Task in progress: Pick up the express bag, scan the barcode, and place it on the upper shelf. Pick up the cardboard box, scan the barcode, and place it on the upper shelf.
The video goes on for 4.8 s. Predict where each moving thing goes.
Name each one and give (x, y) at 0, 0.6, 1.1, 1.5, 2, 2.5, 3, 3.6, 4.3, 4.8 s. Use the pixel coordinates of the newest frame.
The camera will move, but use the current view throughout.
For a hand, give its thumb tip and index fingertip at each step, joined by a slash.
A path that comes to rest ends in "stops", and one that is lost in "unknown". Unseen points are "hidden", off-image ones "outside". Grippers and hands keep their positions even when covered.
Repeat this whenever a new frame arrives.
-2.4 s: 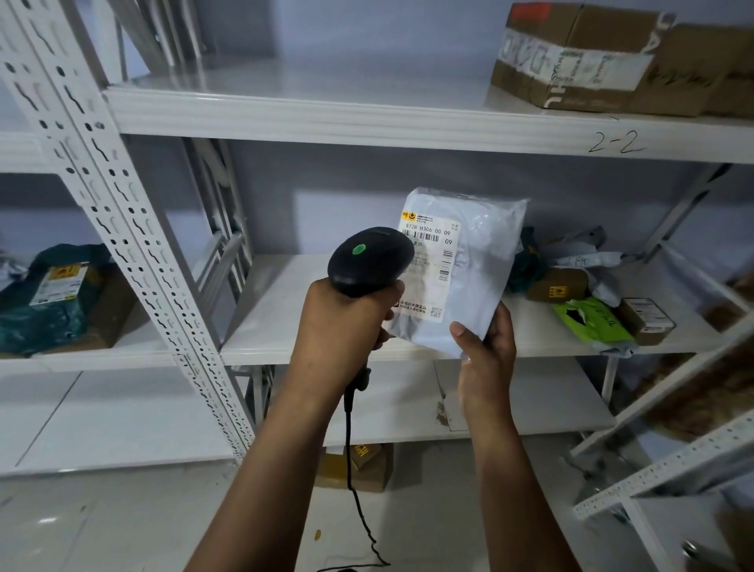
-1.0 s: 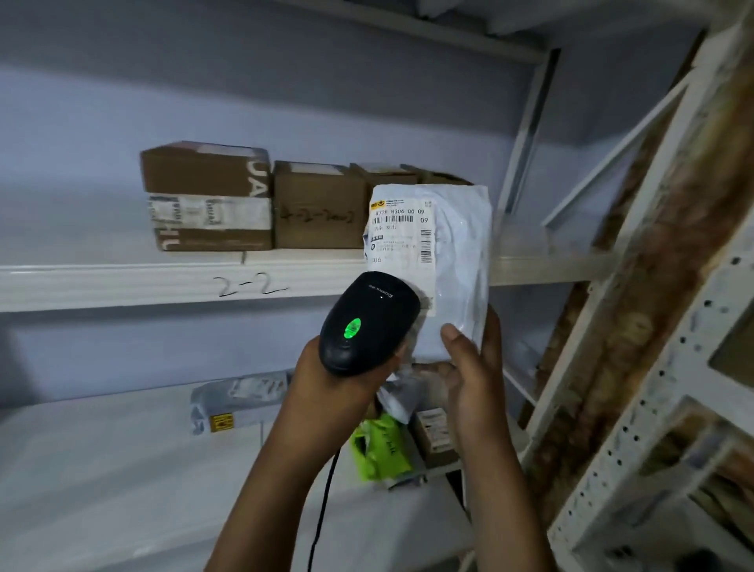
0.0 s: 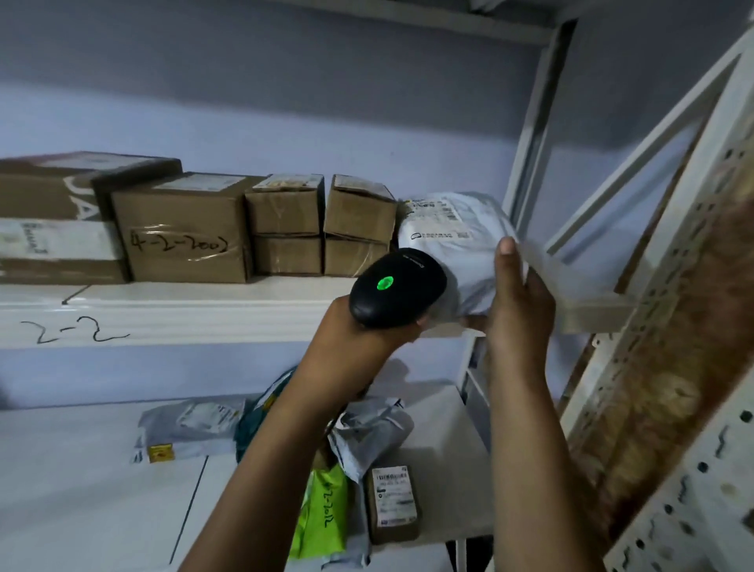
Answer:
black corded barcode scanner: (397, 289) (386, 267) (370, 267) (369, 275) (379, 292) (309, 401) (364, 475) (274, 495) outside outside
wide white express bag: (457, 254) (432, 236) (428, 236) (428, 251) stops
small cardboard box with white label: (392, 501) (392, 501) (392, 501) (392, 501) (392, 501) (392, 501) (394, 498) (329, 506) outside outside
left hand: (430, 323)/(412, 314) (407, 291)/(398, 282) (394, 287)/(388, 283) (393, 296)/(386, 301) (398, 315)/(389, 320) (336, 416)/(324, 425) (385, 486)/(377, 495) (297, 521)/(291, 529) outside outside
right hand: (506, 236)/(485, 251) (436, 271)/(457, 259) (449, 269)/(478, 239) (434, 275)/(474, 242) (432, 297)/(469, 272) (378, 404)/(417, 368) (394, 483)/(404, 504) (340, 510)/(349, 509) outside outside

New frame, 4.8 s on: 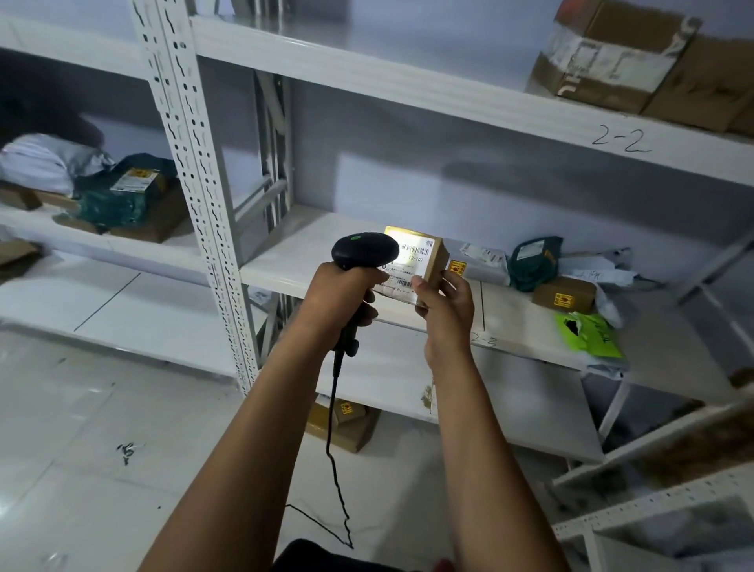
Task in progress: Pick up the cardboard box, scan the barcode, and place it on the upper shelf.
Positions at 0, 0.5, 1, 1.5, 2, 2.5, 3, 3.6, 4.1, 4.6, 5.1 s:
black corded barcode scanner: (364, 252) (379, 259) (392, 269) (443, 233) (604, 222) outside outside (617, 42) (497, 22) (506, 27) (515, 44)
small cardboard box with white label: (411, 267) (438, 288) (460, 298) (489, 242) (677, 216) outside outside (649, 22) (529, 48) (541, 46) (529, 63)
left hand: (382, 276)/(376, 282) (395, 288)/(388, 295) (407, 298)/(397, 305) (478, 252)/(471, 239) (633, 252)/(620, 240) outside outside (638, 77)/(645, 67) (520, 40)/(507, 47) (521, 43)/(510, 56) (533, 66)/(507, 86)
right hand: (413, 281)/(434, 270) (436, 301)/(463, 291) (457, 312)/(484, 303) (507, 256)/(509, 246) (700, 248)/(701, 222) outside outside (667, 51)/(669, 34) (537, 39)/(538, 57) (526, 76)/(524, 76) (529, 87)/(525, 92)

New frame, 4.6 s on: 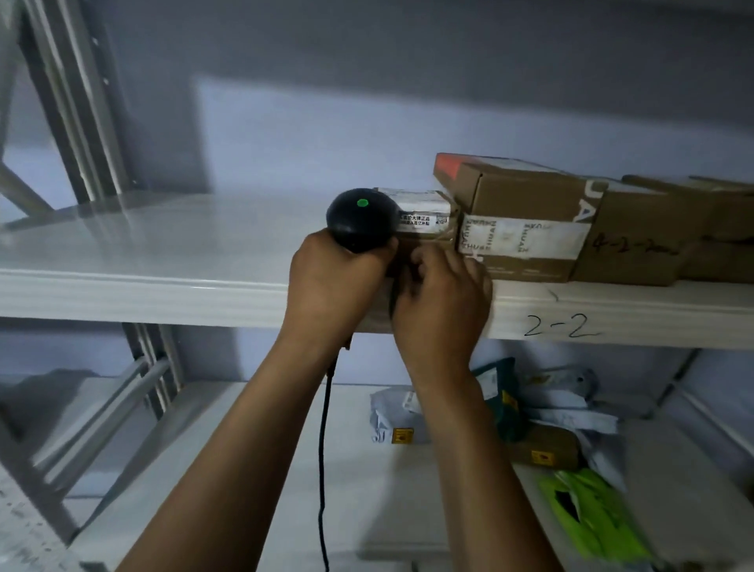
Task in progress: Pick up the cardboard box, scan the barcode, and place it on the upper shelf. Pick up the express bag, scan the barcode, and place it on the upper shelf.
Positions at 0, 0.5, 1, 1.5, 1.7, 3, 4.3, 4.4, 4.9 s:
black corded barcode scanner: (362, 221) (381, 242) (477, 409) (570, 514) (564, 506) outside outside outside outside
small cardboard box with white label: (421, 224) (411, 238) stops
lime green express bag: (593, 513) (593, 513) (593, 513) (589, 507) (586, 506) outside outside outside outside
left hand: (389, 236)/(378, 255) (413, 265)/(387, 291) (510, 424)/(491, 422) (598, 534)/(594, 543) (591, 539)/(593, 537) outside outside outside outside
right hand: (410, 268)/(409, 265) (418, 280)/(417, 283) (540, 421)/(528, 407) outside/(597, 514) (601, 562)/(600, 510) outside outside outside outside/(420, 571)

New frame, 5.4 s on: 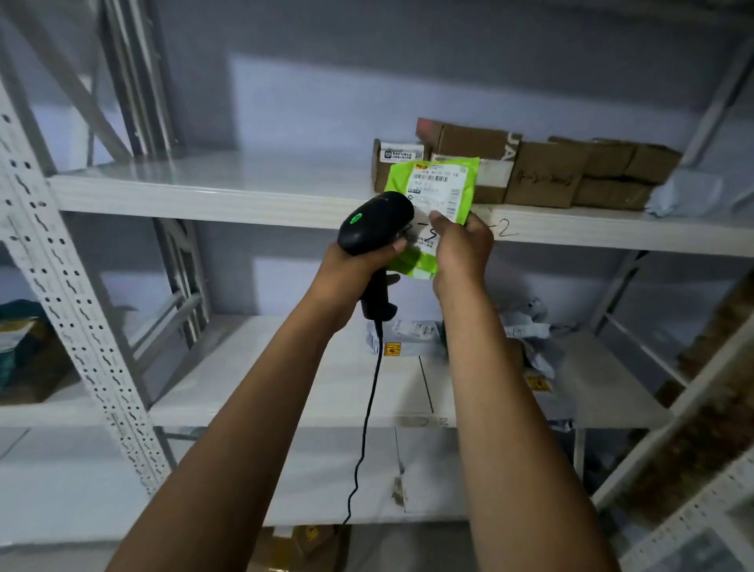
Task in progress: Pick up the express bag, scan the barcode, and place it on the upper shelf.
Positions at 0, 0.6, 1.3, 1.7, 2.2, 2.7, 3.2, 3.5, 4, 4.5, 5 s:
black corded barcode scanner: (376, 224) (366, 100) (379, 112) (383, 171) (422, 283) (514, 308) (531, 385) (527, 387) (531, 390) (520, 387) (474, 373)
lime green express bag: (431, 212) (411, 94) (400, 134) stops
long white express bag with fragile sticker: (547, 396) (547, 396) (547, 396) (547, 396) (547, 396) (547, 396) (545, 398) (547, 393) (551, 385) (547, 405) (508, 372)
left hand: (403, 250)/(394, 230) (397, 131)/(385, 122) (395, 138)/(388, 133) (398, 193)/(399, 192) (434, 299)/(429, 306) (529, 321)/(527, 324) (547, 394)/(542, 398) (539, 400)/(536, 399) (546, 403)/(542, 405) (539, 403)/(534, 407) (501, 397)/(490, 395)
right hand: (431, 220)/(434, 207) (410, 117)/(417, 90) (422, 137)/(416, 137) (418, 185)/(411, 189) (458, 281)/(457, 288) (554, 310)/(553, 319) (549, 409)/(552, 418) (558, 413)/(558, 421) (563, 395)/(558, 408) (567, 421)/(556, 429) (521, 405)/(513, 407)

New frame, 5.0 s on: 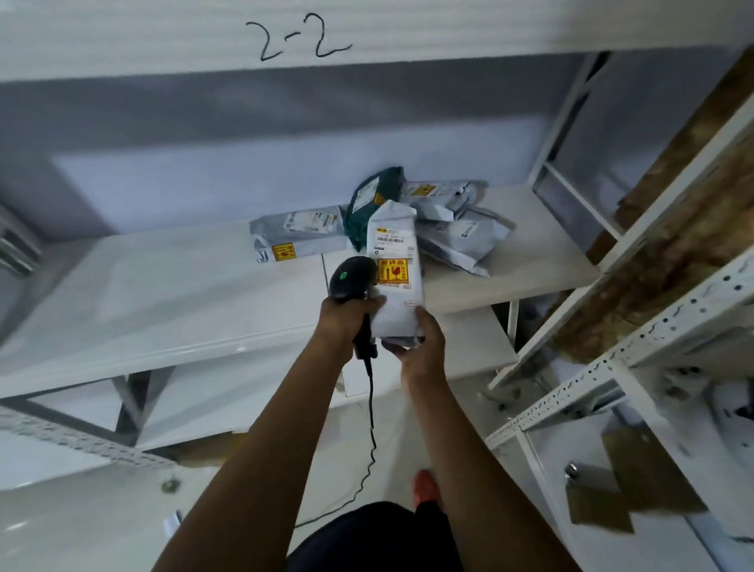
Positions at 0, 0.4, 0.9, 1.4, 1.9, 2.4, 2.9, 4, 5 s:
black corded barcode scanner: (352, 280) (261, 281) (192, 250) (209, 257) (204, 262) (177, 266) (146, 236) (296, 167) outside
long white express bag with fragile sticker: (395, 271) (317, 259) (288, 269) (302, 272) (302, 274) (255, 260) (234, 344) (375, 202) outside
left hand: (385, 305)/(374, 303) (304, 309)/(291, 296) (225, 268)/(212, 268) (239, 280)/(229, 278) (234, 281)/(222, 281) (216, 285)/(194, 284) (173, 286)/(179, 246) (342, 217)/(324, 170) (628, 45)/outside
right hand: (410, 310)/(406, 311) (329, 296)/(327, 288) (295, 314)/(303, 304) (310, 316)/(320, 302) (310, 320)/(321, 305) (283, 317)/(284, 294) (290, 354)/(280, 327) (408, 266)/(406, 239) (659, 3)/outside

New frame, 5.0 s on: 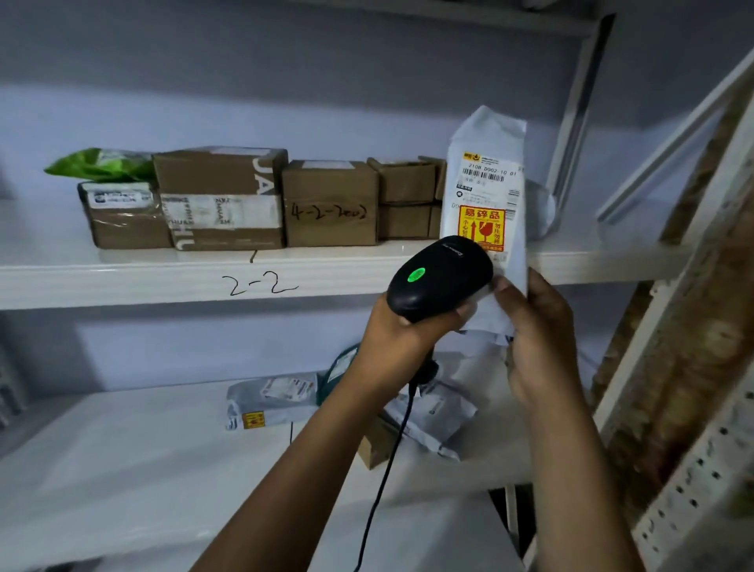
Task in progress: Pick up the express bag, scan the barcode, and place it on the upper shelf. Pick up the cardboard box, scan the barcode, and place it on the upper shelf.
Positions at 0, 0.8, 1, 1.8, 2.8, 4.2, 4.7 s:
black corded barcode scanner: (438, 280) (249, 130) (248, 132) (313, 363) (302, 424) outside outside
long white express bag with fragile sticker: (485, 222) (310, 146) (307, 148) hidden hidden outside outside
cardboard box with yellow fragile sticker: (375, 443) (375, 443) (375, 443) (375, 443) (359, 440) outside outside
left hand: (466, 313)/(450, 271) (286, 161)/(279, 156) (283, 158)/(277, 166) (336, 372)/(323, 384) (325, 435)/(316, 430) outside outside
right hand: (495, 281)/(492, 262) (303, 135)/(323, 109) (308, 138)/(317, 124) (369, 344)/(364, 345) (358, 464)/(373, 451) outside outside

